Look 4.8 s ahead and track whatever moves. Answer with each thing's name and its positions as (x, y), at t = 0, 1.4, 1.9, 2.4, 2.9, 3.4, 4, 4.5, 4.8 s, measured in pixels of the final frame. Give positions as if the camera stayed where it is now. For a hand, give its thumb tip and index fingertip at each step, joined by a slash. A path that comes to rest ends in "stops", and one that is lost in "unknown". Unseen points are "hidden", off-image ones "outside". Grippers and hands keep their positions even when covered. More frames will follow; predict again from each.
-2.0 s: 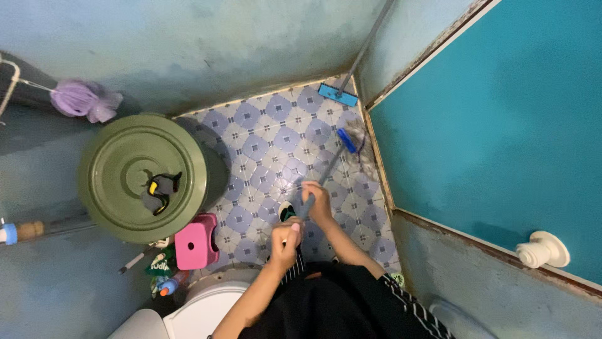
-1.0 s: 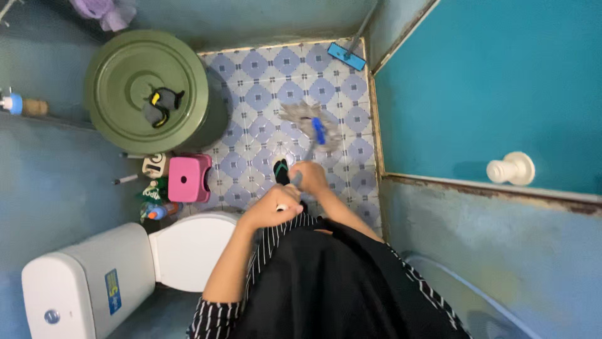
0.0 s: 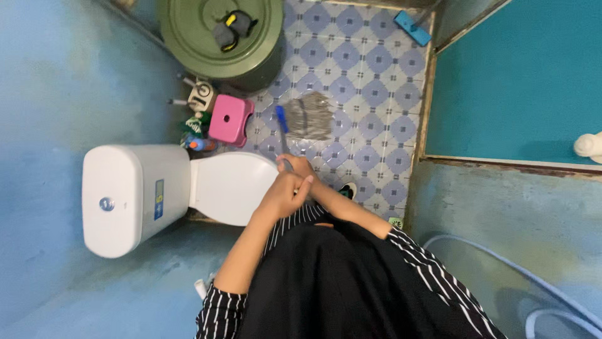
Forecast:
string mop with blue clamp and gray handle: (283, 134) (337, 135) (275, 143) (360, 84) (392, 59) (291, 112) (250, 134) (314, 62) (349, 30)
left hand: (311, 180)/(295, 195) (285, 169)/(273, 185) (200, 199)/(201, 218) (303, 135)/(302, 153) (348, 103)/(343, 119) (248, 162)/(249, 185) (190, 194)/(204, 213) (282, 128)/(286, 130) (340, 86)/(340, 103)
right hand: (279, 166)/(279, 159) (292, 162)/(300, 162) (237, 185)/(240, 185) (322, 136)/(321, 132) (354, 105)/(353, 102) (264, 159)/(265, 158) (229, 184)/(229, 180) (298, 119)/(292, 112) (339, 91)/(337, 85)

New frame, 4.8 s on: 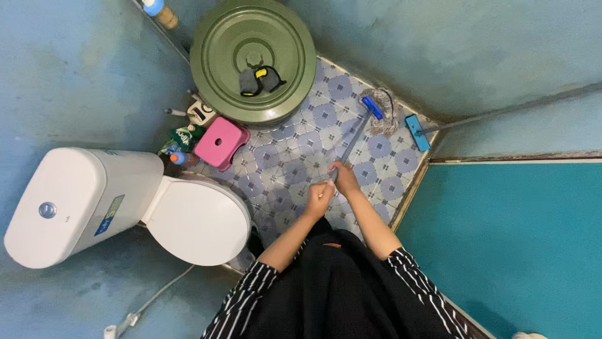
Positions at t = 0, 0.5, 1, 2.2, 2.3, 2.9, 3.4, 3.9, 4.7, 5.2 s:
string mop with blue clamp and gray handle: (358, 133) (274, 175) (201, 220) (322, 123) (313, 136) (294, 197) (334, 145) (351, 136) (331, 51) (367, 52)
left hand: (331, 183)/(325, 196) (226, 230)/(228, 248) (171, 271)/(171, 291) (315, 179)/(312, 191) (311, 186)/(306, 198) (293, 256)/(285, 258) (360, 229)/(347, 235) (395, 191)/(379, 203) (379, 111)/(370, 121) (412, 44)/(402, 72)
right hand: (331, 175)/(331, 169) (253, 215)/(250, 207) (190, 253)/(193, 247) (303, 175)/(309, 168) (297, 182)/(303, 177) (277, 219)/(282, 222) (325, 198)/(332, 198) (348, 177)/(357, 179) (343, 111)/(344, 108) (356, 88)/(356, 88)

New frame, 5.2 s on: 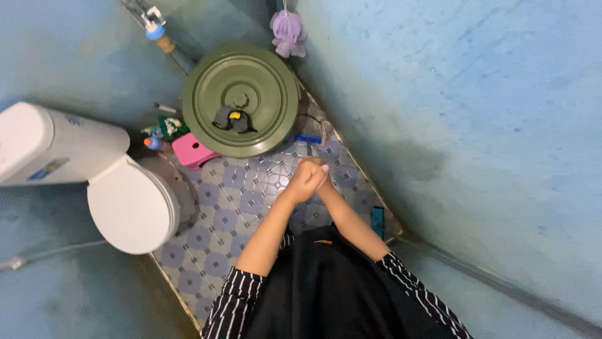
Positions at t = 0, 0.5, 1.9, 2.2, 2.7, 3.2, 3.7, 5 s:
string mop with blue clamp and gray handle: (309, 148) (334, 171) (337, 161) (356, 180) (309, 121) (309, 107) (352, 170) (311, 141)
left hand: (326, 167)/(314, 183) (356, 201)/(341, 212) (354, 174)/(338, 192) (354, 177)/(336, 195) (345, 176)/(333, 182) (340, 151)/(325, 160) (336, 151)/(325, 173) (259, 146)/(239, 154)
right hand: (299, 169)/(301, 169) (316, 188)/(323, 190) (318, 176)/(322, 175) (320, 179)/(325, 181) (304, 154)/(308, 153) (305, 137)/(308, 135) (314, 163)/(318, 162) (261, 146)/(268, 151)

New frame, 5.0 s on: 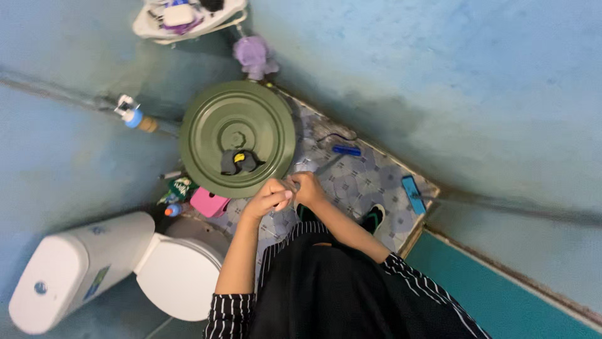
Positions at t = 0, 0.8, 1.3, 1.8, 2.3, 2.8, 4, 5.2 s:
string mop with blue clamp and gray handle: (332, 162) (328, 167) (337, 197) (368, 276) (294, 264) (302, 295) (208, 304) (272, 335)
left hand: (289, 194)/(273, 209) (302, 194)/(289, 204) (317, 256)/(303, 247) (317, 292)/(307, 300) (293, 334)/(278, 335) outside outside outside
right hand: (284, 184)/(292, 184) (289, 188)/(293, 179) (308, 204)/(309, 208) (326, 259)/(330, 260) (273, 270)/(279, 268) (272, 297)/(280, 299) (207, 323)/(216, 318) (239, 325)/(244, 330)

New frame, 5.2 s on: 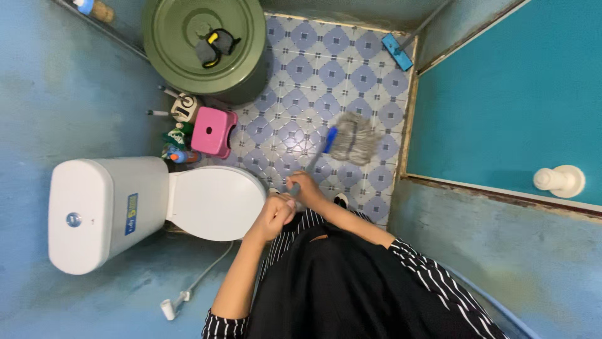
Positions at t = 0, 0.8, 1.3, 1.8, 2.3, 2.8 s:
string mop with blue clamp and gray handle: (320, 153) (299, 145) (353, 120) (392, 78) (395, 164) (423, 88)
left hand: (292, 203)/(279, 219) (246, 199)/(234, 197) (299, 149)/(292, 153) (347, 61)/(328, 80) (385, 93)/(365, 99) (429, 11)/(401, 7)
right hand: (287, 183)/(295, 187) (262, 178)/(269, 178) (307, 141)/(312, 142) (339, 87)/(338, 93) (360, 130)/(362, 131) (378, 63)/(386, 60)

